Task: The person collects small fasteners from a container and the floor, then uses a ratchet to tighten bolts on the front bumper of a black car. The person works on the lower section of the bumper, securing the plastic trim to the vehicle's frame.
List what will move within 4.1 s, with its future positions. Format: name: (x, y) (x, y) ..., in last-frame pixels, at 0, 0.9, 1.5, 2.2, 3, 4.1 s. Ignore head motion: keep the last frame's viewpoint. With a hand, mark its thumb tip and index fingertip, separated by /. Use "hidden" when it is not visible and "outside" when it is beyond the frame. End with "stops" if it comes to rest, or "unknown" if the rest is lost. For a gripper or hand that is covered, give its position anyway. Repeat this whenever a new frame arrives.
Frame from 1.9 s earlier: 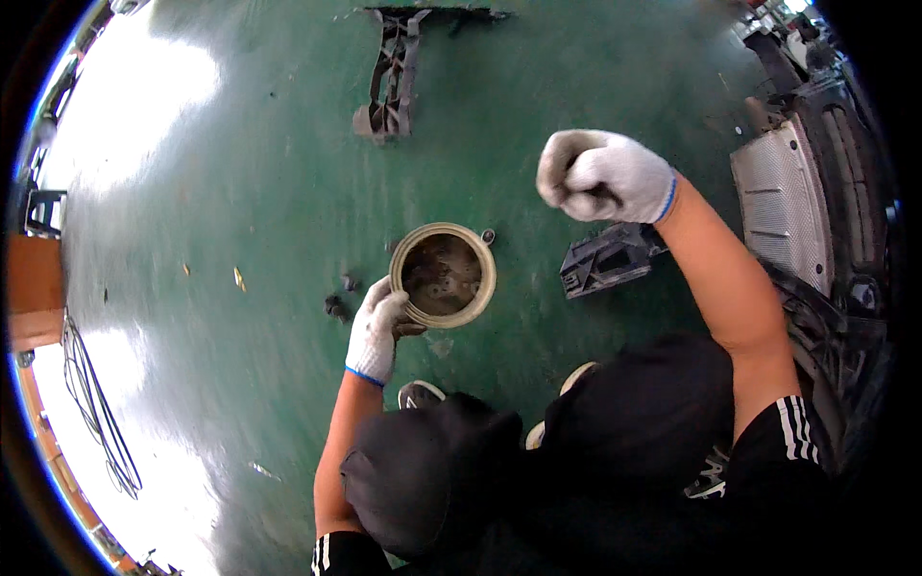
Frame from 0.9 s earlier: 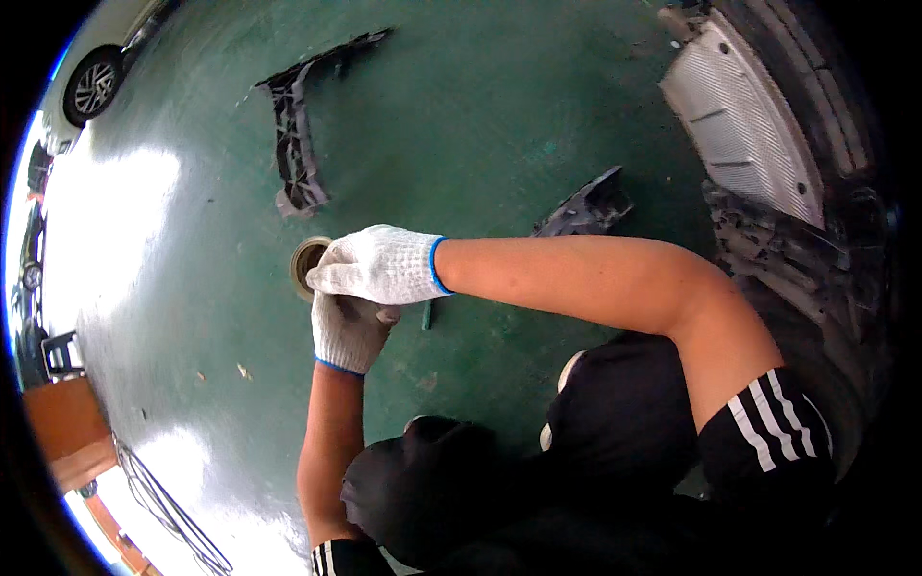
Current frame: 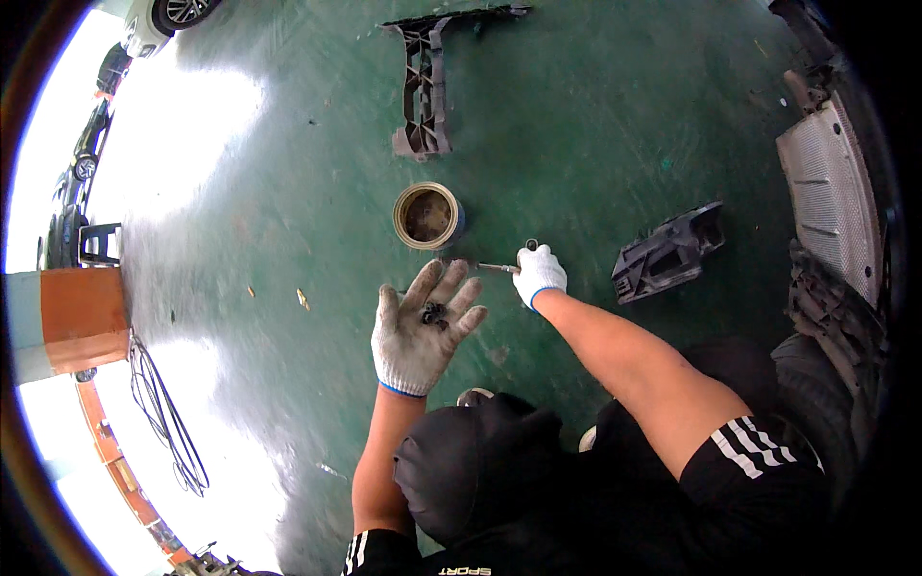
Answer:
ratchet with socket driver extension: (507, 268) (618, 168) (702, 38) (810, 185) (860, 298) (753, 454)
left hand: (386, 287)/(436, 266) (630, 200)/(603, 199) outside (805, 94)/(824, 125) unknown
right hand: (518, 273)/(523, 263) (660, 159)/(638, 146) (755, 87)/(721, 86) (864, 231)/(848, 218) unknown

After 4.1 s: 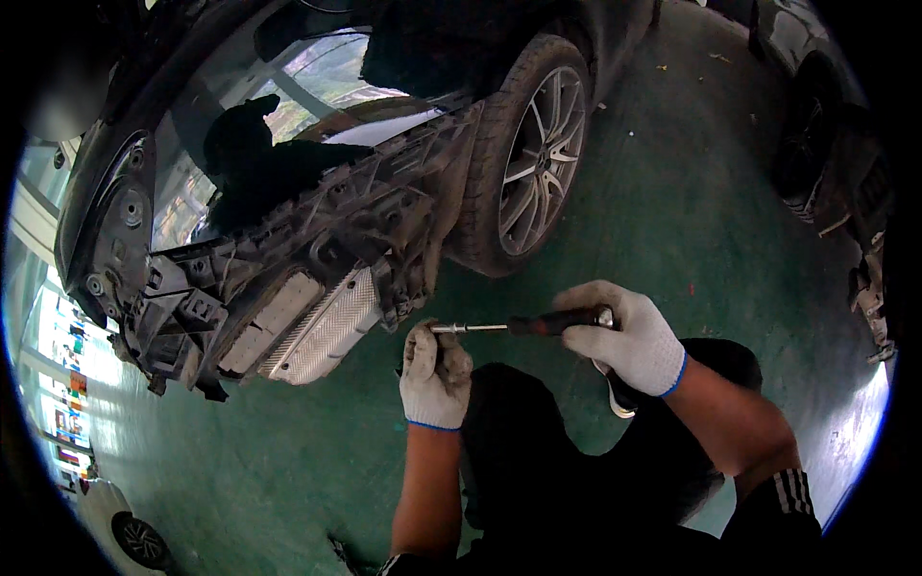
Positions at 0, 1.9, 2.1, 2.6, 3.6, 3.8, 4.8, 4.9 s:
ratchet with socket driver extension: (545, 324) (523, 331) (525, 345) (510, 359) (471, 279) (467, 277) (462, 274) (466, 283)
left hand: (418, 335)/(431, 327) (380, 366)/(394, 344) (392, 386)/(404, 364) (384, 395)/(405, 380) (391, 228)/(416, 228) (391, 228)/(416, 227) (439, 252)/(452, 259) (435, 251)/(449, 259)
right hand: (571, 336)/(561, 308) (560, 335)/(540, 310) (553, 351)/(534, 330) (536, 367)/(522, 344) (491, 314)/(493, 270) (479, 306)/(481, 264) (477, 289)/(472, 271) (464, 304)/(474, 265)

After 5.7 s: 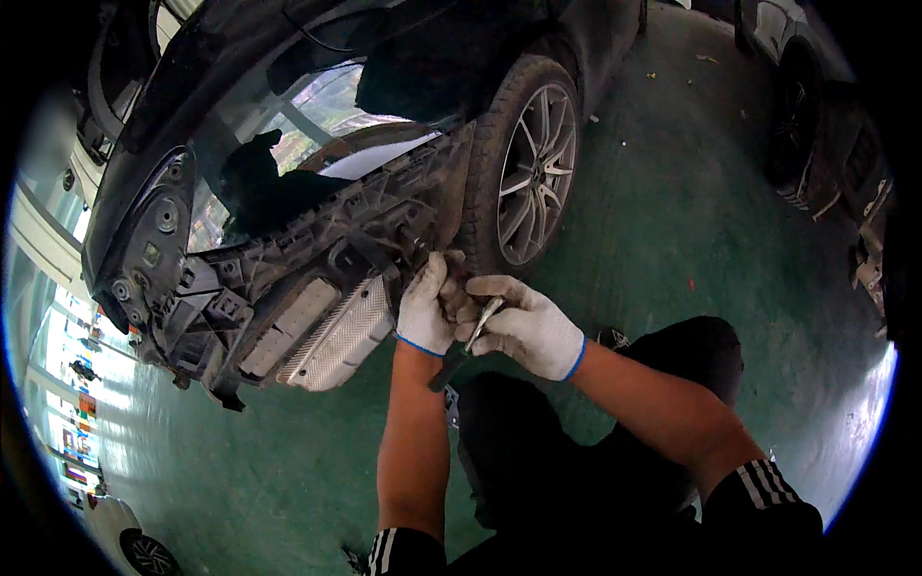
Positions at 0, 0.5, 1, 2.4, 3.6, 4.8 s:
ratchet with socket driver extension: (473, 291) (454, 285) (473, 275) (458, 279) (453, 285) (460, 275)
left hand: (431, 255)/(457, 260) (423, 256)/(444, 262) (436, 250)/(457, 260) (434, 256)/(455, 264) (404, 264)/(390, 269) (403, 275)/(386, 283)
right hand: (494, 322)/(472, 286) (493, 310)/(466, 285) (499, 283)/(481, 291) (469, 291)/(470, 257) (460, 292)/(461, 254) (481, 298)/(460, 283)

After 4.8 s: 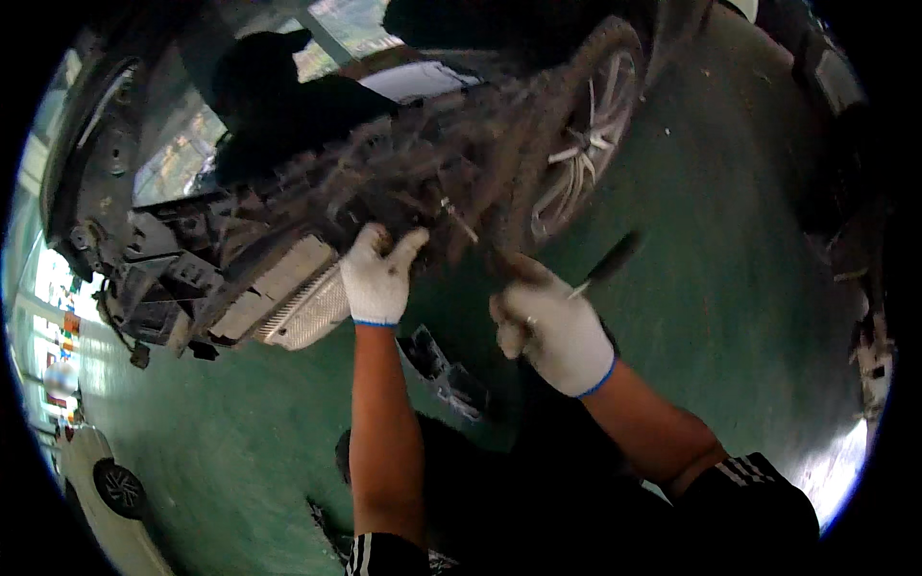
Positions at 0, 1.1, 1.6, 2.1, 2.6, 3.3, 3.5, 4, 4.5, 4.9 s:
left hand: (417, 236)/(394, 242) (425, 226)/(394, 238) (426, 224)/(397, 235) (424, 224)/(397, 237) (423, 223)/(397, 233) (409, 203)/(393, 214) (410, 204)/(397, 215) (409, 206)/(393, 220) (408, 208)/(393, 225) (408, 212)/(393, 217)
right hand: (520, 301)/(492, 271) (513, 278)/(505, 259) (541, 268)/(493, 275) (513, 273)/(504, 264) (512, 280)/(503, 269) (511, 279)/(499, 262) (506, 282)/(501, 256) (522, 259)/(529, 294) (540, 253)/(541, 300) (550, 257)/(532, 293)

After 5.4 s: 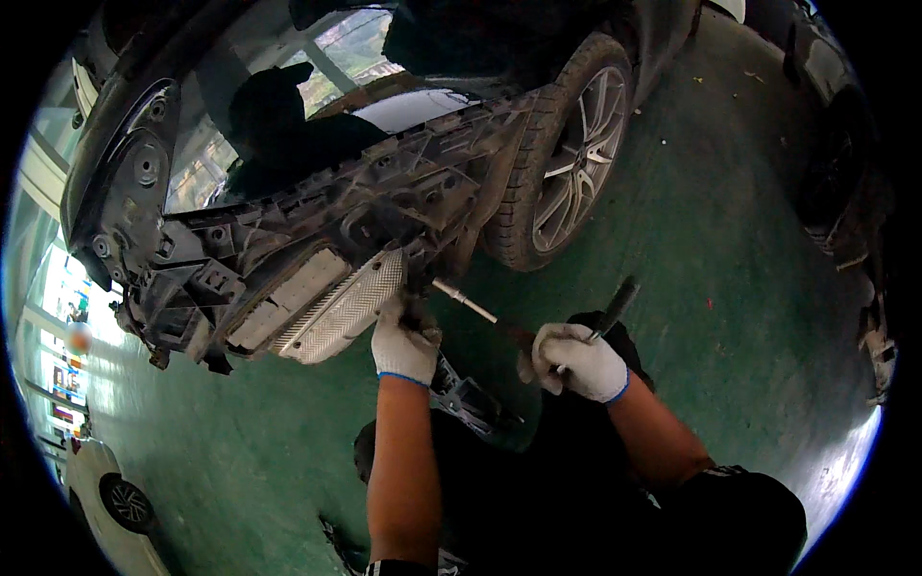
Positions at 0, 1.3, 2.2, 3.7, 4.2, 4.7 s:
ratchet with socket driver extension: (519, 338) (429, 404) (425, 394) (511, 228) (516, 256) (506, 256)
left hand: (397, 297)/(405, 298) (252, 428)/(275, 397) (275, 381)/(276, 346) (459, 205)/(479, 180) (476, 217)/(492, 197) (474, 228)/(506, 227)
right hand: (544, 346)/(537, 363) (470, 376)/(494, 397) (476, 401)/(482, 419) (570, 210)/(495, 201) (533, 298)/(540, 244) (523, 274)/(509, 256)

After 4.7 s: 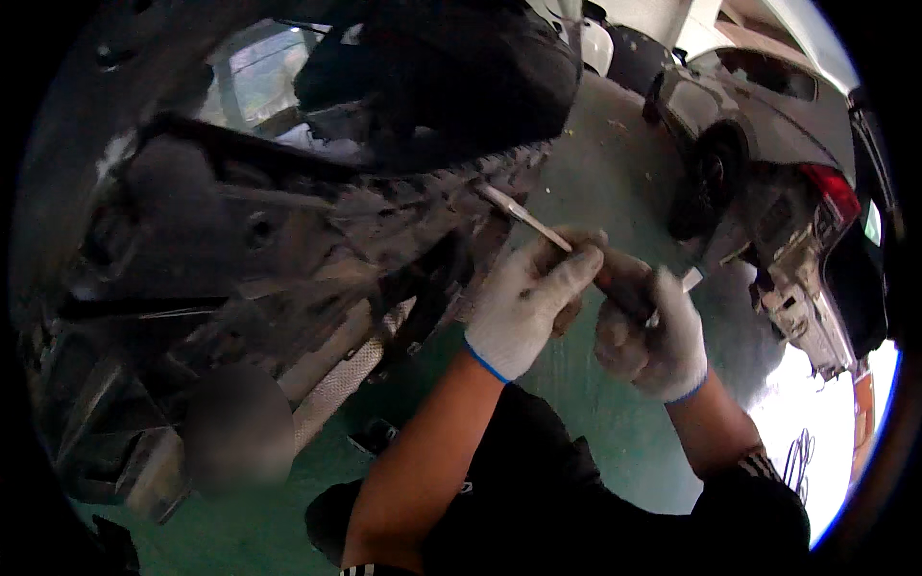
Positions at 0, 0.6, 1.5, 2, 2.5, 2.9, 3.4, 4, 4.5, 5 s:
ratchet with socket driver extension: (611, 275) (606, 285) (596, 278) (614, 275) (603, 278) (601, 279) (607, 280) (591, 282) (535, 310) (577, 288)
left hand: (592, 252)/(594, 253) (573, 245)/(587, 255) (570, 229)/(590, 248) (581, 230)/(593, 250) (571, 233)/(588, 247) (566, 230)/(582, 245) (565, 227)/(585, 242) (525, 218)/(542, 236) (454, 211)/(444, 237) (400, 217)/(411, 274)
right hand: (643, 283)/(592, 279) (636, 315)/(615, 260) (613, 322)/(597, 303) (632, 305)/(628, 281) (615, 326)/(605, 302) (622, 319)/(608, 300) (614, 315)/(623, 266) (615, 341)/(585, 294) (611, 358)/(548, 265) (592, 343)/(547, 253)

